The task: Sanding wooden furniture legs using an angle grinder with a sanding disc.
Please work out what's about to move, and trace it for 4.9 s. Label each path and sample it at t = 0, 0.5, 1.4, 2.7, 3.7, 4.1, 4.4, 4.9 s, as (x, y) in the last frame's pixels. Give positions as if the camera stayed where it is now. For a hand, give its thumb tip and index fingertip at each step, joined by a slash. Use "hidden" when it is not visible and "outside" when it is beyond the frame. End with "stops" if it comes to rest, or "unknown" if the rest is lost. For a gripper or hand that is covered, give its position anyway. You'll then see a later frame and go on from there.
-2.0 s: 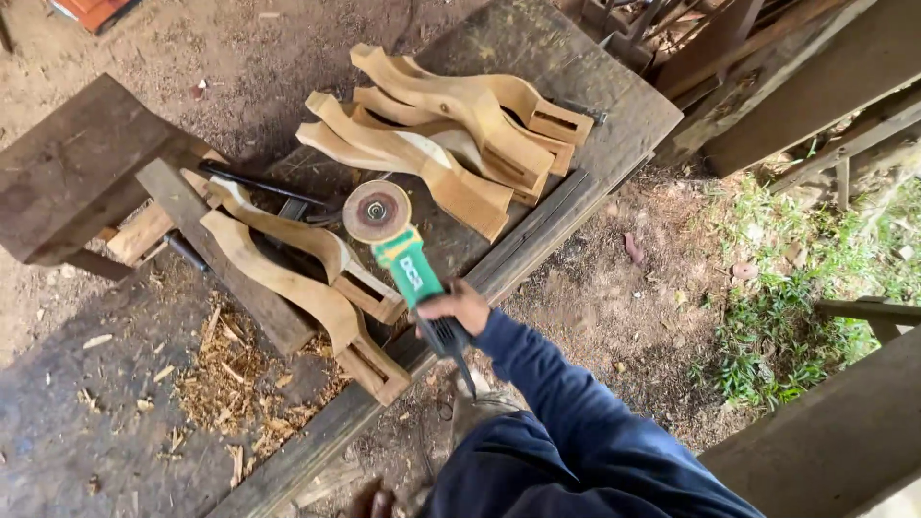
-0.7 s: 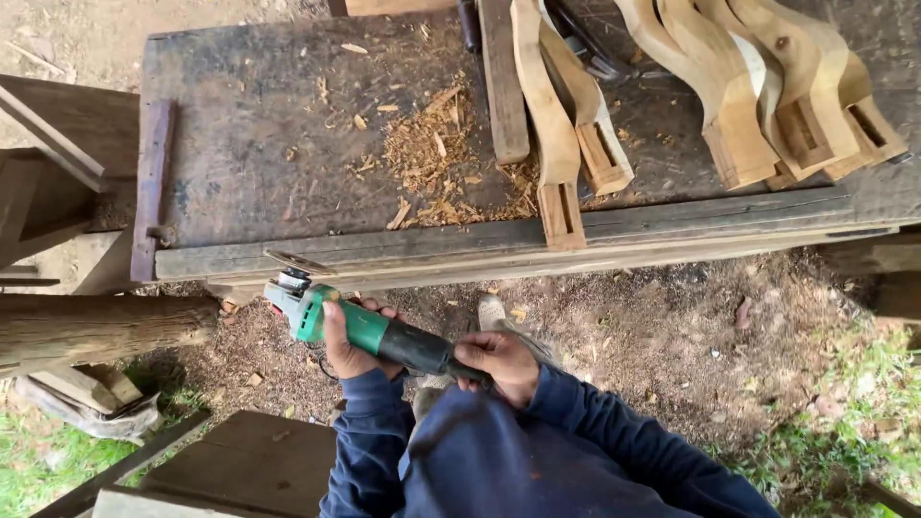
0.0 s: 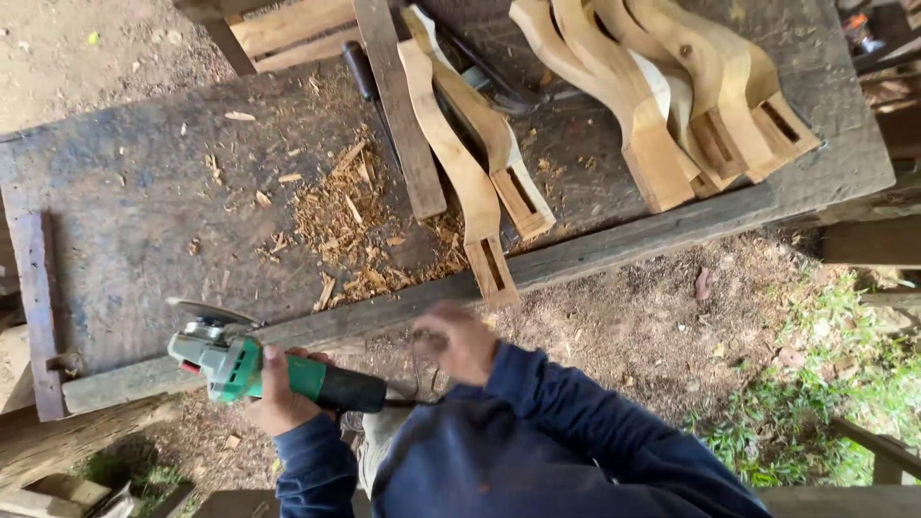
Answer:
green angle grinder: (266, 373) (276, 351) (342, 344) (355, 335) (350, 338) (352, 341) (348, 338) (330, 354)
curved wooden leg: (458, 161) (441, 174) (285, 274) (297, 270) (299, 271) (297, 271) (296, 273) (305, 268)
left hand: (270, 351)/(277, 349) (301, 342)/(287, 337) (362, 372)/(329, 361) (375, 363)/(336, 354) (370, 364)/(330, 357) (373, 367)/(336, 359) (369, 365)/(331, 358) (354, 377)/(318, 366)
right hand: (418, 344)/(422, 329) (487, 292)/(505, 266) (426, 343)/(428, 295) (426, 346)/(428, 295) (427, 347)/(431, 298) (427, 348)/(431, 298) (426, 349)/(429, 299) (414, 344)/(430, 293)

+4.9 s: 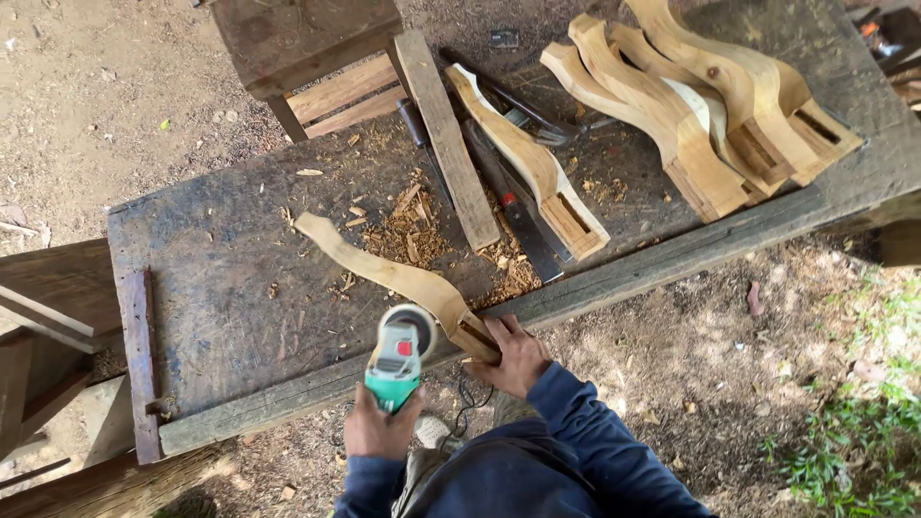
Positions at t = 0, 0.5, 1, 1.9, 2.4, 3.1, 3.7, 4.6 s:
green angle grinder: (394, 371) (349, 407) (346, 414) (453, 347) (445, 345) (447, 340) (451, 363) (410, 395)
curved wooden leg: (399, 278) (402, 265) (440, 198) (566, 321) (555, 322) (561, 322) (562, 324) (563, 292)
left hand: (419, 393)/(382, 385) (375, 414)/(351, 417) (372, 429)/(347, 419) (470, 375)/(435, 367) (465, 372)/(429, 363) (468, 364)/(433, 360) (469, 389)/(436, 382) (432, 414)/(400, 410)
right hand: (472, 361)/(484, 312) (393, 286)/(414, 236) (442, 253)/(459, 207) (591, 304)/(614, 293) (583, 306)/(606, 294) (585, 306)/(609, 295) (586, 308)/(609, 297) (708, 293)/(652, 269)

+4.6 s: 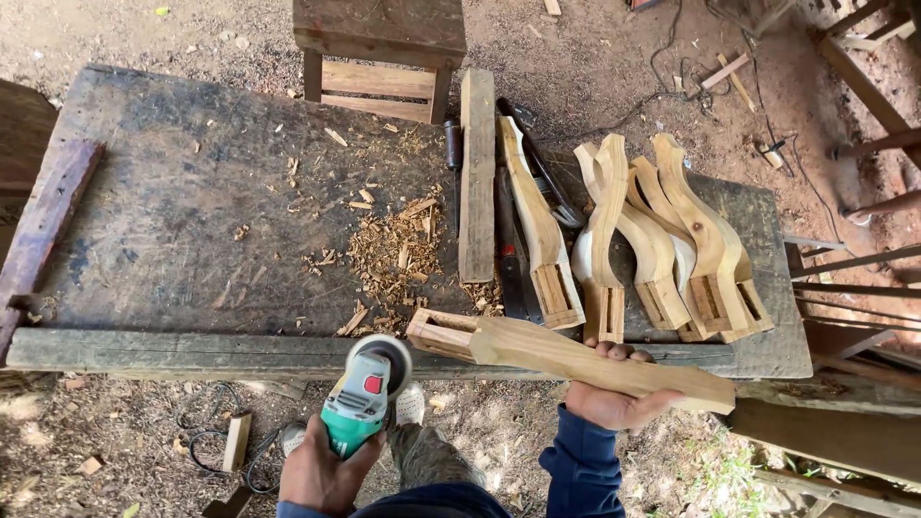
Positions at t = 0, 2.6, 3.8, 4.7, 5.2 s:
green angle grinder: (357, 409) (307, 464) (387, 423) (428, 393) (426, 393)
curved wooden leg: (564, 360) (381, 231) stops
curved wooden leg: (537, 223) (529, 230) (566, 305) (565, 292) (565, 287)
left hand: (378, 437)/(336, 421) (336, 489)/(299, 468) (403, 453)/(367, 438) (439, 424)/(402, 402) (435, 421)/(400, 399)
right hand: (677, 403)/(631, 366) (537, 257)/(549, 255) (598, 285)/(606, 282) (604, 263)/(609, 260) (607, 259)/(610, 258)

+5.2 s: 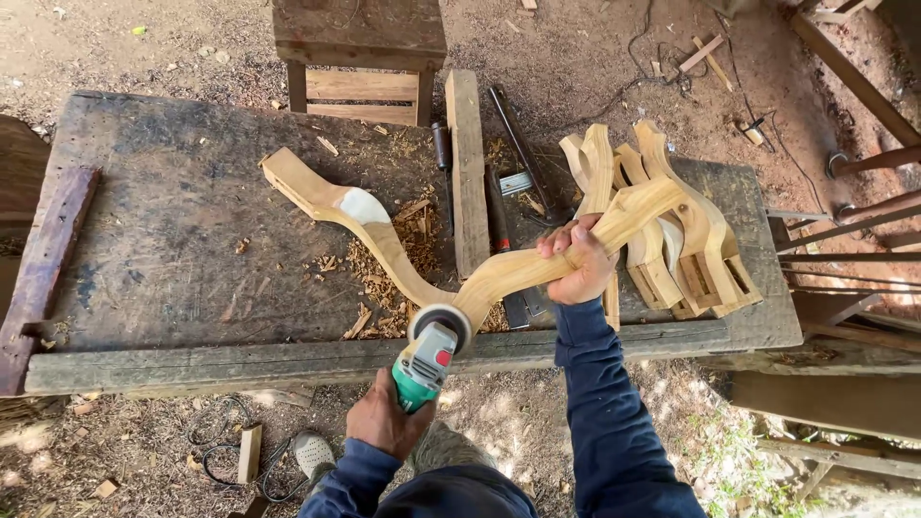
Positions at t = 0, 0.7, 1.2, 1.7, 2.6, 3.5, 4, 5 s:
green angle grinder: (423, 371) (428, 361) (430, 363) (422, 359) (413, 362) (419, 362) (371, 390) (426, 358)
curved wooden leg: (547, 262) (551, 261) (549, 263) (549, 262) (536, 267) (535, 266) (536, 275) (544, 294)
left hand: (433, 397)/(399, 379) (437, 392)/(401, 374) (438, 393)/(402, 378) (432, 388)/(397, 373) (425, 391)/(389, 379) (428, 392)/(394, 382) (390, 414)/(354, 409) (431, 390)/(398, 378)
right hand: (582, 229)/(584, 230) (581, 228)/(588, 227) (580, 227)/(586, 226) (581, 228)/(586, 226) (581, 233)/(581, 234) (576, 232)/(581, 230) (612, 240)/(594, 224) (623, 239)/(608, 247)

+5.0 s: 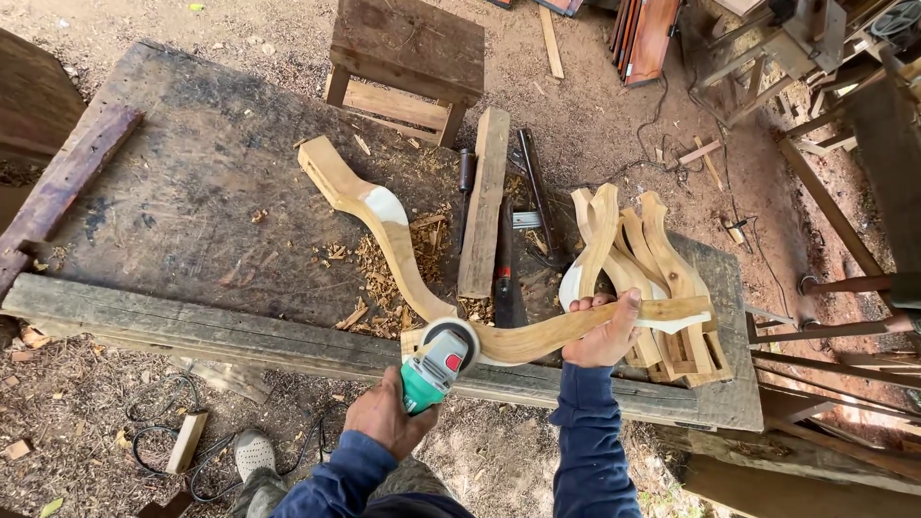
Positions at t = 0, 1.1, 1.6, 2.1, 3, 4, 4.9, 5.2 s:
green angle grinder: (430, 374) (432, 344) (434, 367) (421, 336) (417, 339) (340, 354) (294, 391) (252, 420)
curved wooden leg: (554, 332) (551, 323) (546, 319) (550, 319) (548, 319) (532, 322) (437, 225) (320, 257)
left hand: (430, 406)/(398, 389) (432, 374)/(400, 352) (433, 398)/(400, 376) (424, 369)/(391, 352) (421, 370)/(385, 354) (360, 380)/(327, 375) (327, 406)/(292, 400) (319, 424)/(304, 389)
right hand: (637, 295)/(619, 300) (621, 279)/(606, 288) (619, 272)/(599, 281) (622, 273)/(604, 283) (620, 272)/(602, 284) (628, 286)/(611, 287) (525, 259)/(517, 265) (447, 275)/(407, 275)

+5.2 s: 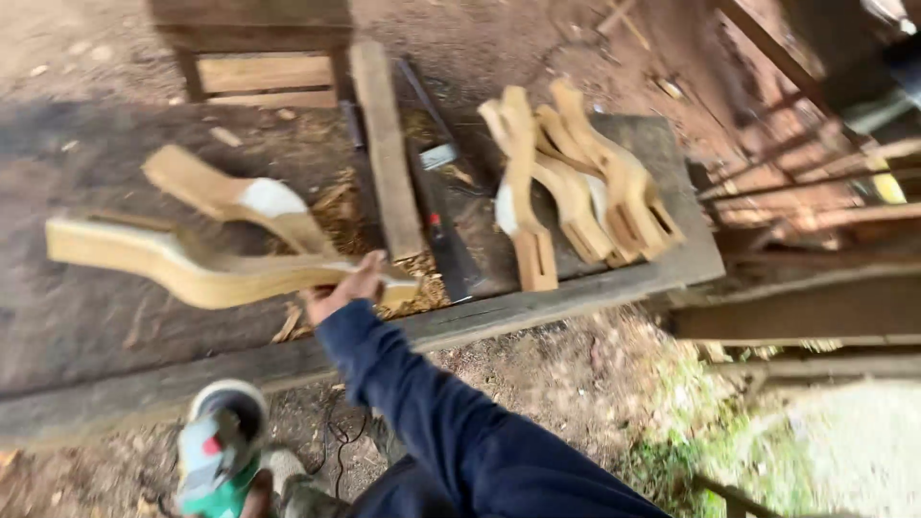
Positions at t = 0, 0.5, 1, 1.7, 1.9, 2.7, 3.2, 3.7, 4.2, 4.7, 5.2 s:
green angle grinder: (216, 472) (221, 461) (271, 443) (261, 448) (254, 452) (370, 386) (390, 360) stops
curved wooden leg: (518, 194) (518, 194) (533, 192) (522, 283) (526, 293) (509, 295) (508, 290) (501, 289) (495, 284) stops
left hand: (289, 451)/(266, 420) (304, 437)/(279, 414) (307, 447)/(270, 445) (294, 467)/(258, 457) (282, 475)/(246, 462) (386, 419)/(351, 401) (401, 390)/(362, 378) stops
right hand: (384, 254)/(346, 265) (479, 190)/(501, 185) (523, 199)/(538, 182) (570, 251)/(541, 228) (557, 246)/(570, 234) (575, 228)/(571, 229) (567, 216)/(563, 222) (559, 211)/(552, 212) (552, 206)/(548, 208) stops

